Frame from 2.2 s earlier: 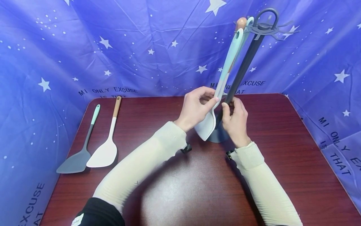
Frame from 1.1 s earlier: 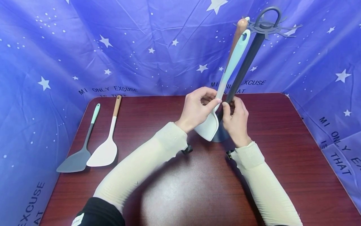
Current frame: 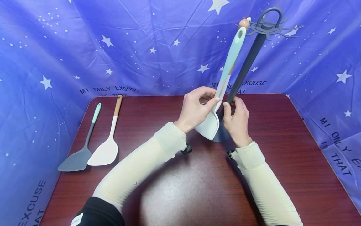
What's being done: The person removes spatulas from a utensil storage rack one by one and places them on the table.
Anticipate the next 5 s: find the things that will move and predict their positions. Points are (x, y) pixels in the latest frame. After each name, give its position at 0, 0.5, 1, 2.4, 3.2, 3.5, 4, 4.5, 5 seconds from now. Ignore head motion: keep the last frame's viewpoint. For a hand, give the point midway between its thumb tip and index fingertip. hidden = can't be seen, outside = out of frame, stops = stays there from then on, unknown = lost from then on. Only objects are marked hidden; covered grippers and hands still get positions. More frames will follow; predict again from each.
white spatula with mint handle: (222, 83) (215, 84) (203, 89) (169, 104) (152, 111) (146, 113) (139, 117) (134, 119) (134, 123)
left hand: (223, 96) (218, 98) (206, 101) (174, 112) (157, 116) (152, 117) (144, 120) (139, 122) (138, 125)

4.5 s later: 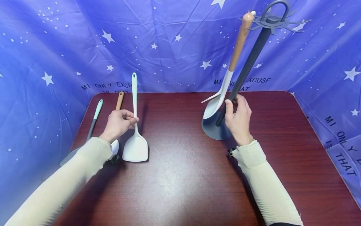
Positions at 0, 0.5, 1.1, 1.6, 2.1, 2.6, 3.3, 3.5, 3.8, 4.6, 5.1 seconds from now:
white spatula with mint handle: (135, 116) (135, 119) (135, 122) (135, 124) (135, 125) (135, 125) (135, 125) stops
left hand: (140, 119) (139, 122) (139, 124) (139, 126) (139, 126) (140, 126) (140, 126) (140, 126) (140, 127) (139, 128) (142, 125)

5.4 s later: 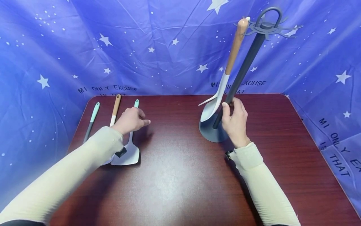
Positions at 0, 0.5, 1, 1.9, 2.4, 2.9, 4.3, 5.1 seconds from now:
pale spatula with wooden handle: (227, 74) (227, 74) (227, 74) (227, 74) (227, 74) (226, 75) (223, 82) (224, 84)
left hand: (151, 121) (169, 118) (184, 113) (214, 99) (226, 86) (230, 80) (228, 90) (227, 93)

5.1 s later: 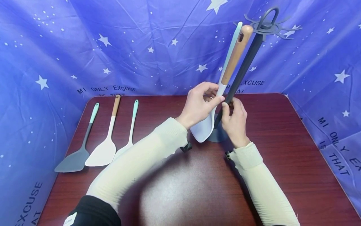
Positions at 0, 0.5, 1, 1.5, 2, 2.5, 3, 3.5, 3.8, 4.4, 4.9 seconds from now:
pale spatula with wooden handle: (223, 84) (222, 85) (221, 85) (218, 86) (211, 90) (202, 95) (193, 99) (185, 103) (181, 104) (174, 107) (168, 111)
left hand: (227, 93) (227, 93) (226, 94) (223, 95) (216, 98) (208, 102) (200, 106) (192, 106) (188, 107) (180, 109) (174, 111)

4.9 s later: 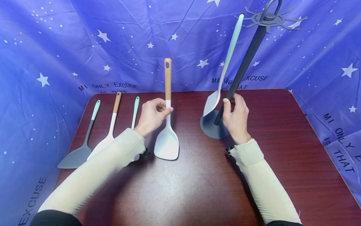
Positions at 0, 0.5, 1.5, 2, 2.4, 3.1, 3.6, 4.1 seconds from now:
pale spatula with wooden handle: (168, 107) (163, 110) (157, 113) (157, 114) (157, 115) (157, 117) stops
left hand: (175, 108) (169, 110) (163, 113) (162, 113) (163, 113) (163, 114) stops

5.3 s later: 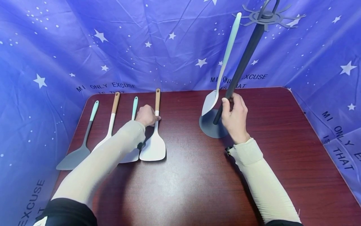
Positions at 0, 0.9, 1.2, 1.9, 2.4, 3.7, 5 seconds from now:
left hand: (162, 119) (161, 119) (161, 118) (166, 110) (181, 105) (225, 76) (227, 81)

